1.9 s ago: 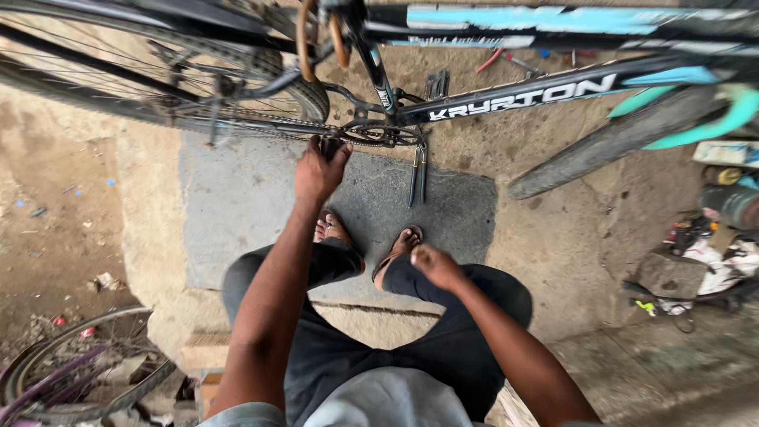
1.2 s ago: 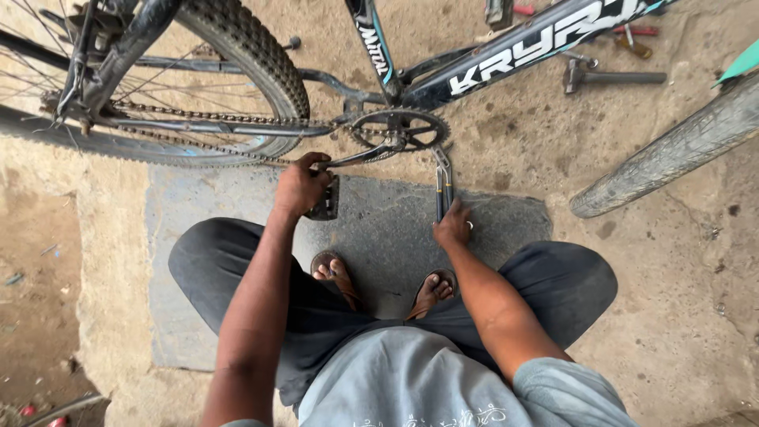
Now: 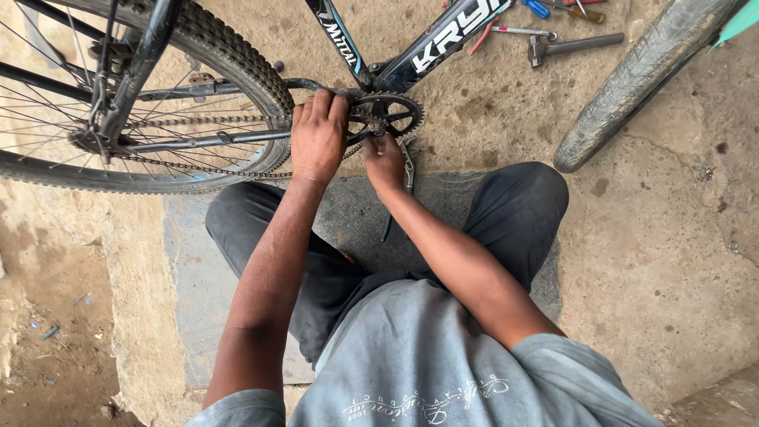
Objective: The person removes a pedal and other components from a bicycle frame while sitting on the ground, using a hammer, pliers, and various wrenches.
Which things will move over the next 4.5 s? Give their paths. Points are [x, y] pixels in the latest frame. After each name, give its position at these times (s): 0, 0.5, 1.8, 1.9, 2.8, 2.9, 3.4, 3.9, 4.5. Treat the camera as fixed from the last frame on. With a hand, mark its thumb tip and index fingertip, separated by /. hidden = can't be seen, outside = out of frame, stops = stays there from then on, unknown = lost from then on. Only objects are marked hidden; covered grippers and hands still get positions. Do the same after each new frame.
bicycle chain: [237, 147] [244, 156] [235, 150] [229, 148] [214, 170] [213, 169] [204, 160] stops
red-handled pliers: [484, 36] [484, 36] [484, 36] [484, 36] [506, 95] [517, 111] [404, 173] [372, 173] [382, 158]
left hand: [343, 114]/[343, 100] [330, 173]/[327, 167] [316, 168]/[312, 157] [309, 172]/[302, 163] [345, 187]/[314, 159] [346, 183]/[319, 162] [340, 187]/[319, 182] [321, 192]/[288, 191] [292, 173]/[274, 183]
right hand: [365, 141]/[371, 142] [404, 178]/[411, 186] [463, 50]/[463, 57] [469, 42]/[468, 49] [495, 109]/[497, 126] [501, 135]/[502, 145] [411, 202]/[395, 179] [378, 177]/[360, 178] [388, 160]/[371, 190]

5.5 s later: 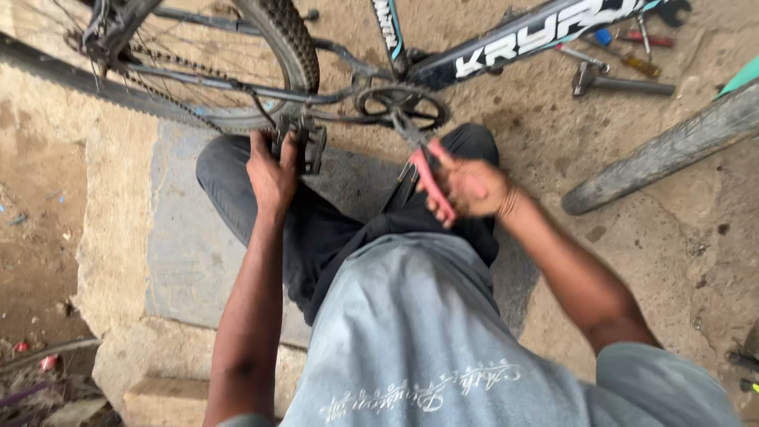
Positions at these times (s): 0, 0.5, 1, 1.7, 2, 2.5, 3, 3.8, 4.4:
red-handled pliers: [421, 160] [420, 160] [451, 188] [452, 138] [453, 130] [462, 126] [447, 126] [447, 118] [457, 131]
left hand: [291, 134]/[273, 139] [306, 130]/[269, 116] [402, 116]/[391, 114] [344, 103]/[348, 110] [387, 104]/[382, 94] [382, 117]/[398, 96] [380, 112]/[377, 92] [376, 116]/[390, 97] [374, 113]/[394, 94]
right hand: [440, 147]/[420, 181] [439, 162]/[414, 168] [446, 206]/[432, 192] [460, 168]/[454, 152] [465, 152]/[456, 144] [475, 127]/[464, 138] [474, 158]/[467, 138] [474, 152]/[467, 120] [464, 153]/[456, 141]

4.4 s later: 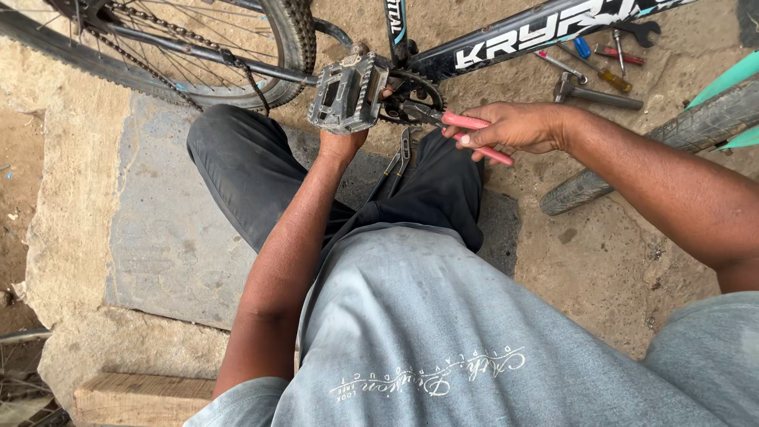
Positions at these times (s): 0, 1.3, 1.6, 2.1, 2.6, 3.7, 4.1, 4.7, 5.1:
red-handled pliers: [452, 123] [511, 128] stops
left hand: [367, 103]/[389, 84] [370, 104]/[386, 85] [368, 109]/[387, 87] [370, 112]/[375, 85] [372, 114]/[374, 91] [376, 115]/[376, 94] [377, 116]/[377, 95] [376, 116]/[380, 97] [380, 116]/[380, 90]
right hand: [460, 144]/[449, 134] [403, 102]/[404, 115] [405, 100]/[412, 103] [407, 106]/[406, 108] [408, 100]/[407, 107] [410, 108]/[407, 108] [410, 100]/[404, 105] stops

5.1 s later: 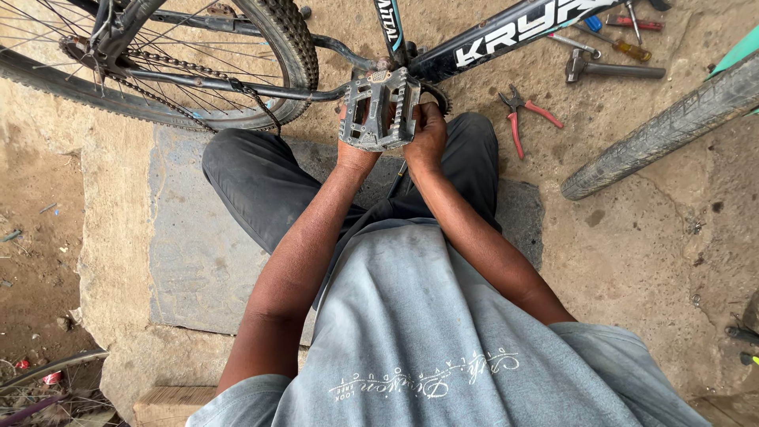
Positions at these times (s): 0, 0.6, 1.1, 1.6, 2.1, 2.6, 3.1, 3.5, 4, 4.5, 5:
chainring with crank arm and pedal: [407, 102] [408, 103] [407, 104] [408, 105] [402, 106] [400, 108] [399, 111] [399, 108] [394, 103] [394, 115] [396, 115]
metal hammer: [606, 69] [606, 69] [606, 69] [606, 69] [606, 69] [606, 69] [606, 69] [606, 69] [606, 69] [555, 85] [507, 99]
left hand: [386, 122]/[384, 97] [390, 118]/[384, 95] [385, 119]/[382, 97] [386, 121]/[383, 99] [375, 122]/[380, 96] [369, 123]/[377, 94] [373, 122]/[378, 96] [369, 120]/[376, 94] [388, 103]/[373, 102] [356, 113]/[357, 121] [356, 112]/[355, 118]
right hand: [418, 103]/[409, 112] [411, 107]/[408, 112] [420, 104]/[409, 108] [416, 111]/[412, 109] [409, 118]/[409, 106] [411, 117]/[411, 106] [411, 120]/[413, 106] [413, 121]/[416, 106] [522, 90]/[527, 92] [512, 61]/[535, 58] [498, 106]/[520, 92]

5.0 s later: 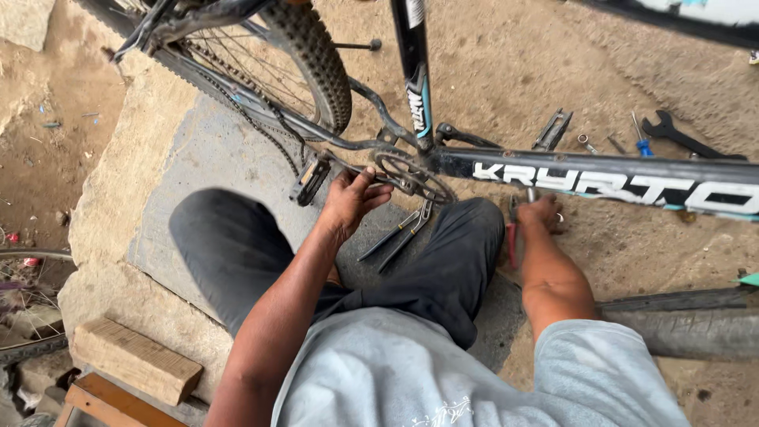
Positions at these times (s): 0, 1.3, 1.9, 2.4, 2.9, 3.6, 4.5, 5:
chainring with crank arm and pedal: [407, 183] [408, 177] [414, 173] [416, 177] [422, 171] [422, 172] [419, 178] [418, 178]
metal hammer: [533, 199] [445, 200] [459, 199] [510, 257] [544, 273] stops
black crank arm with pedal: hidden hidden hidden hidden [469, 119] [469, 119] [447, 116] [446, 115]
small metal cotter pin: hidden hidden hidden hidden [443, 181] hidden [436, 184] [462, 206]
left hand: [367, 167]/[368, 169] [373, 161]/[368, 159] [379, 160]/[372, 158] [377, 170]/[393, 186] [413, 236]/[403, 199] [400, 222]/[397, 199] [430, 186]/[430, 194] [466, 225]/[458, 215]
right hand: [523, 200]/[551, 195] [439, 224]/[460, 233] [443, 223]/[473, 222] [493, 265]/[509, 267] [429, 187]/[424, 189] [457, 207]/[446, 209] [472, 109]/[454, 96] [467, 110]/[454, 96]

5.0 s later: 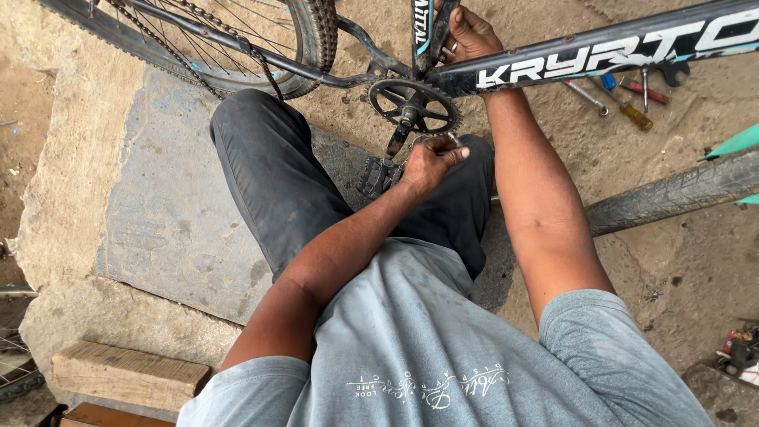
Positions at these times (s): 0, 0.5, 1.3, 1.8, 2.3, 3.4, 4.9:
chainring with crank arm and pedal: [410, 114] [408, 117] [358, 127] [359, 128] [363, 127] [374, 124] [373, 108]
black crank arm with pedal: [440, 28] [438, 28] [491, 48] hidden hidden hidden hidden
small metal cotter pin: [453, 140] hidden hidden hidden [465, 128] stops
left hand: [466, 151]/[454, 146] [419, 130]/[396, 122] [372, 155]/[361, 153] [372, 166]/[362, 162] [372, 168]/[361, 164] [377, 176]/[370, 168] [291, 207]/[281, 191]
right hand: [460, 21]/[442, 11] [457, 21]/[439, 8] [486, 48]/[471, 38] [440, 85]/[427, 92] [418, 80]/[428, 62] [490, 204]/[511, 208] [487, 284]/[487, 275]

